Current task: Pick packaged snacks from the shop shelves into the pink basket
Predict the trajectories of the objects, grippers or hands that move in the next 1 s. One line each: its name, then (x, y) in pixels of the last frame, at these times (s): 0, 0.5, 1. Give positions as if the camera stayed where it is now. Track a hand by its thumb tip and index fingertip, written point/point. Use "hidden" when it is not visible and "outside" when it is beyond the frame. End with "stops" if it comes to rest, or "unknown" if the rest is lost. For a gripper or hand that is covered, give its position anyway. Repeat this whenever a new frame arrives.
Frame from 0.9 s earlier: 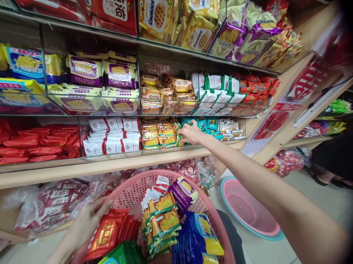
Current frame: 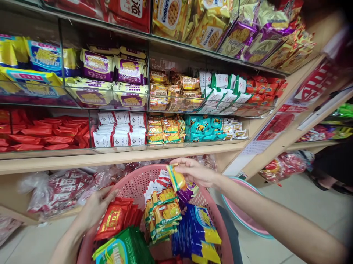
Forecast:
yellow and green cracker packet: (176, 177) (169, 200) (168, 201)
right hand: (175, 171)/(172, 166) (162, 196)/(164, 190) (166, 195)/(166, 189)

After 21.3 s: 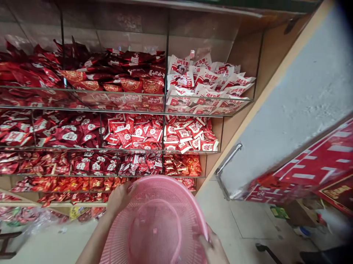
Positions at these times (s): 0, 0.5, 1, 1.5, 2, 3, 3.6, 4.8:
light pink fine-mesh basket: (155, 227) (150, 214) (151, 213) (150, 217) (153, 213) (151, 210) (152, 212) (154, 215)
small red and white candy packet: hidden hidden hidden hidden hidden hidden (194, 160) (154, 195)
left hand: (136, 184)/(132, 191) (133, 175)/(130, 180) (134, 175)/(130, 181) (133, 178)/(130, 180) (133, 177)/(130, 179) (134, 172)/(131, 176) (139, 170)/(135, 174) (149, 170)/(144, 171)
right hand: (197, 234)/(192, 223) (200, 177)/(197, 173) (194, 163)/(193, 161) (194, 165)/(193, 163) (194, 165)/(195, 162) (208, 148)/(204, 143) (196, 160)/(195, 161) (203, 218)/(211, 205)

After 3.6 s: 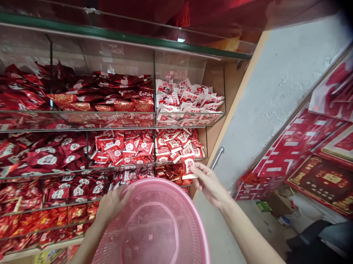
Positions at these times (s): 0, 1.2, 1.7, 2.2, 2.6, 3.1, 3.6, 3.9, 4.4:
light pink fine-mesh basket: (151, 232) (152, 235) (159, 238) (161, 239) (159, 236) (155, 242) (155, 246) stops
small red and white candy packet: (188, 169) (150, 212) (157, 213) (156, 219) (154, 217) (150, 220) stops
left hand: (133, 187)/(129, 192) (144, 185)/(138, 187) (150, 183)/(143, 193) (157, 182)/(149, 194) (154, 183)/(146, 195) (150, 184)/(142, 196) stops
right hand: (189, 168)/(189, 169) (202, 225)/(207, 211) (210, 241)/(205, 236) (209, 248)/(203, 244) (209, 193)/(204, 183) (191, 154)/(183, 149) (190, 153)/(185, 151) (189, 154)/(184, 152) (193, 154)/(189, 152)

